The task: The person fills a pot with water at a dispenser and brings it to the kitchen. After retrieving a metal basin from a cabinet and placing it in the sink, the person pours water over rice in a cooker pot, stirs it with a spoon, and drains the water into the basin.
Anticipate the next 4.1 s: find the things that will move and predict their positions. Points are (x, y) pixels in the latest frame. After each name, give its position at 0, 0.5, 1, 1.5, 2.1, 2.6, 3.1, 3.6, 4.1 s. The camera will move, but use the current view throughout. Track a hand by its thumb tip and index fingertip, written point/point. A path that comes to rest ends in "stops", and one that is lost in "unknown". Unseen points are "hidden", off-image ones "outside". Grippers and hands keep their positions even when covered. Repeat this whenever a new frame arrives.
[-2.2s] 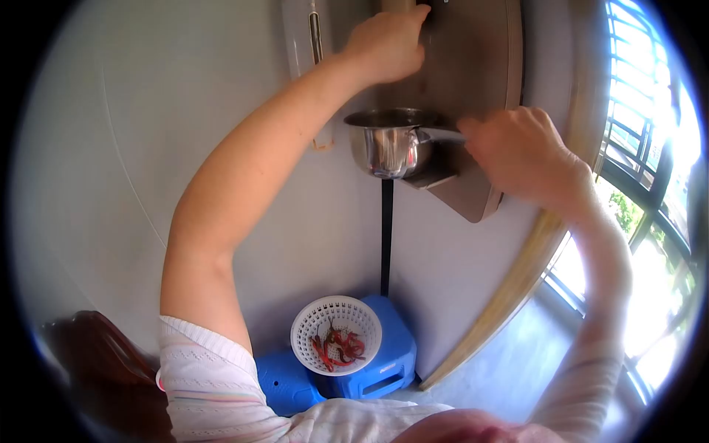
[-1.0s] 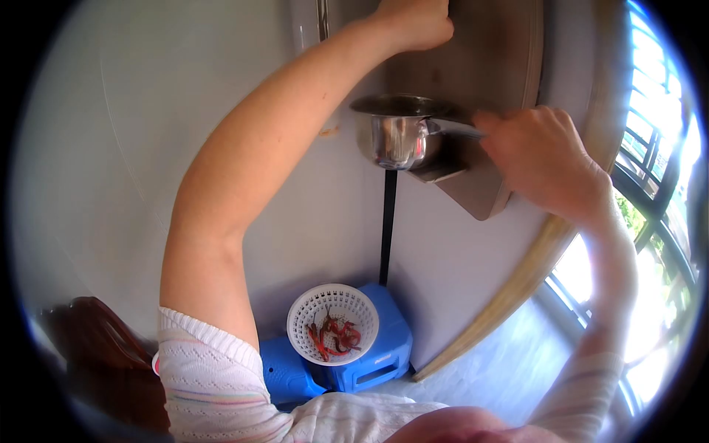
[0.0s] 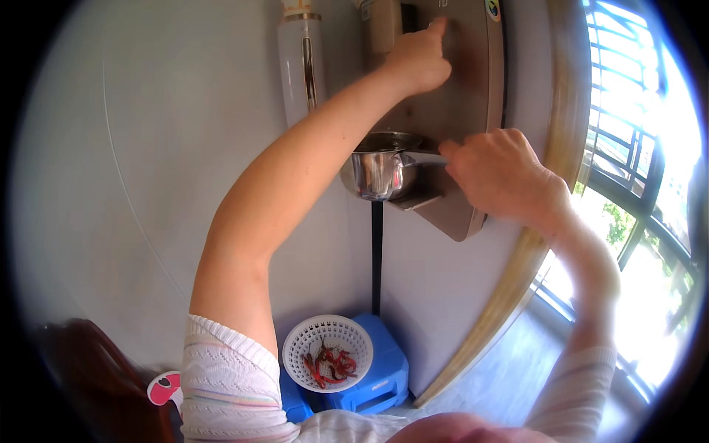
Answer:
left hand: (435, 62)/(436, 16) (440, 53)/(446, 11) (298, 172)/(299, 126) (255, 307)/(251, 284) (261, 358)/(257, 342) stops
right hand: (472, 168)/(472, 170) (472, 167)/(470, 167) (468, 165)/(458, 154) (457, 161)/(463, 158) (457, 160)/(464, 158) (460, 161)/(460, 154) (464, 162)/(455, 147) stops

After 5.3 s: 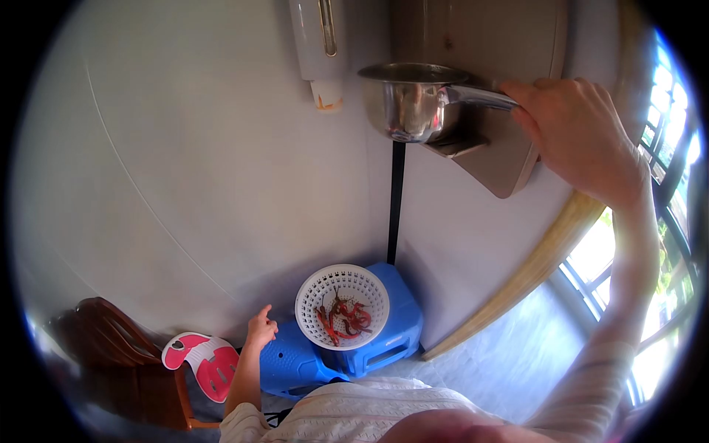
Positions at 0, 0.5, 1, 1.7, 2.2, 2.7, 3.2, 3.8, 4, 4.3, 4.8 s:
small steel saucepan with long handle: (410, 102) (411, 102) (412, 103) (416, 99) (415, 104) (424, 104) (430, 109) (415, 109) (407, 110) (401, 109) (413, 105)
left hand: (273, 323)/(269, 306) (252, 260)/(249, 234) (279, 85)/(291, 37) outside outside outside outside outside (330, 37)/outside (263, 170)/(268, 140) (208, 188)/(211, 170)
right hand: (531, 113)/(522, 95) (532, 113)/(522, 96) (538, 112)/(533, 113) (540, 119)/(537, 117) (541, 117)/(538, 117) (542, 120)/(538, 122) (540, 120)/(539, 120) (542, 124)/(541, 125) (533, 124)/(534, 123) (513, 117)/(518, 110) (502, 111)/(517, 97)

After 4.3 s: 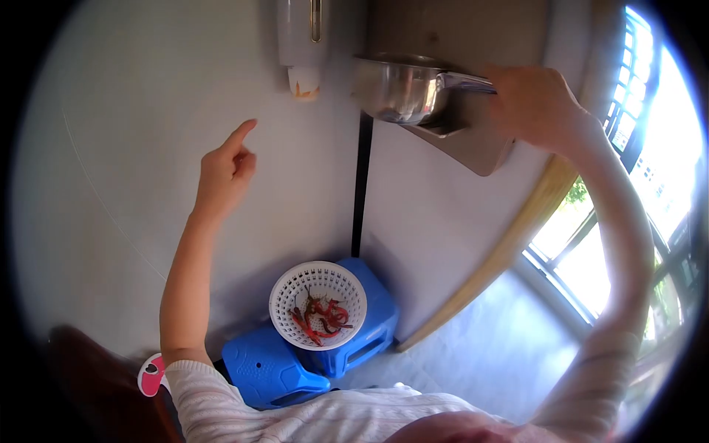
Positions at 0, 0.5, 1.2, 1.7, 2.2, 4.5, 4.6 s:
small steel saucepan with long handle: (399, 91) (404, 89) (407, 87) (407, 87) (407, 87) (543, 324) (555, 366)
left hand: (248, 156)/(253, 124) (177, 186)/(180, 166) (171, 178)/(177, 171) (173, 180)/(177, 172) (173, 180)/(178, 173) (184, 175)/(187, 160) (191, 185)/(194, 171)
right hand: (505, 100)/(507, 94) (493, 95)/(504, 84) (496, 97)/(507, 86) (494, 97)/(505, 87) (494, 96)/(505, 86) (621, 393)/(630, 393) (612, 413)/(621, 412)

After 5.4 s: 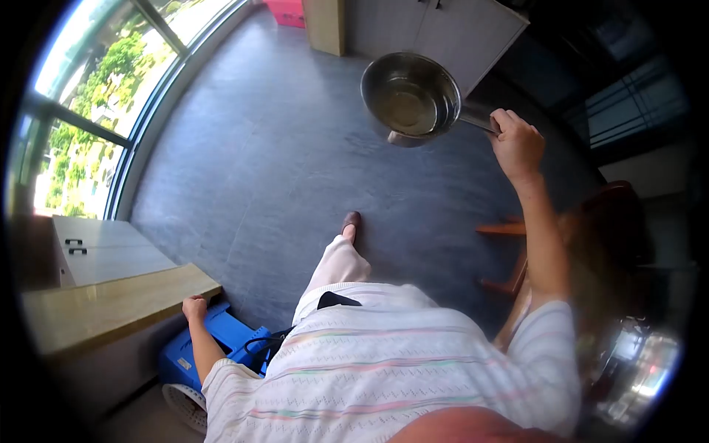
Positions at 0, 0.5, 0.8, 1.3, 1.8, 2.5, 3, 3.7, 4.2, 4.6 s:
small steel saucepan with long handle: (410, 99) (541, 63) (566, 70) (586, 53) (585, 35) outside outside outside outside outside
left hand: (200, 301)/(201, 295) (339, 76)/(341, 74) (420, 69)/(420, 69) (515, 43)/(515, 45) (550, 43)/(550, 45) (548, 16)/(547, 16) outside outside outside outside
right hand: (492, 126)/(499, 126) (573, 106)/(578, 105) (591, 105)/(595, 104) (602, 78)/(605, 77) (600, 54)/(602, 53) (571, 9)/(572, 8) outside outside outside outside

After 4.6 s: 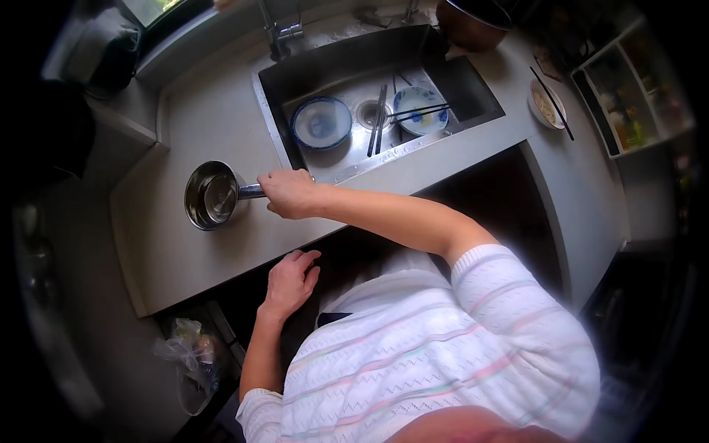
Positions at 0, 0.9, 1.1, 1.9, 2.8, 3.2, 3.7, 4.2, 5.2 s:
brown cabinet door with black handle: hidden hidden hidden hidden (509, 212) (452, 199) (446, 200) (456, 200) (499, 208)
brown cabinet door with black handle: (530, 263) (530, 263) (530, 263) (530, 263) (530, 263) (530, 263) (530, 263) (530, 263) (522, 293)
left hand: (315, 268)/(316, 255) (301, 201)/(292, 200) (318, 185)/(308, 181) (477, 198)/(480, 193) (519, 246)/(515, 232) (469, 212)/(464, 201) (461, 204)/(456, 202) (465, 201)/(459, 201) (501, 239)/(500, 228)
right hand: (274, 199)/(272, 190) (521, 32)/(517, 36) (519, 32)/(516, 37) (503, 221)/(502, 229) (511, 285)/(509, 289) (493, 217)/(489, 220) (482, 246)/(479, 248) (526, 235)/(524, 238) (499, 281)/(496, 279)

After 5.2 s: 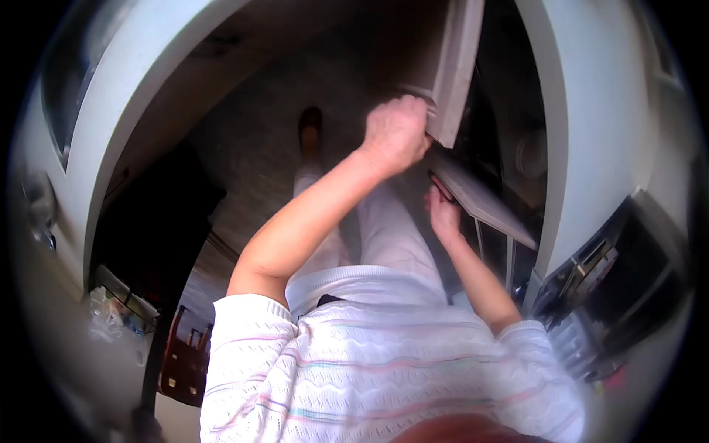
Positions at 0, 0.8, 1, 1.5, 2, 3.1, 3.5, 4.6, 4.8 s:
brown cabinet door with black handle: (438, 64) (487, 92) hidden hidden hidden hidden hidden hidden hidden
brown cabinet door with black handle: (479, 202) (434, 237) (437, 239) (444, 253) (442, 246) hidden hidden hidden hidden
large steel basin: hidden hidden hidden (474, 123) (454, 147) outside outside hidden hidden
left hand: (422, 132)/(421, 107) (500, 117)/(506, 103) (469, 112)/(469, 94) (461, 125)/(455, 125) (422, 149)/(421, 148) (232, 101)/(240, 80) (77, 166)/(78, 141) unknown
right hand: (431, 189)/(430, 182) (399, 275)/(400, 271) (399, 285)/(400, 282) (394, 307)/(393, 305) (395, 299)/(396, 296) (487, 120)/(491, 117) (511, 110)/(497, 107) unknown

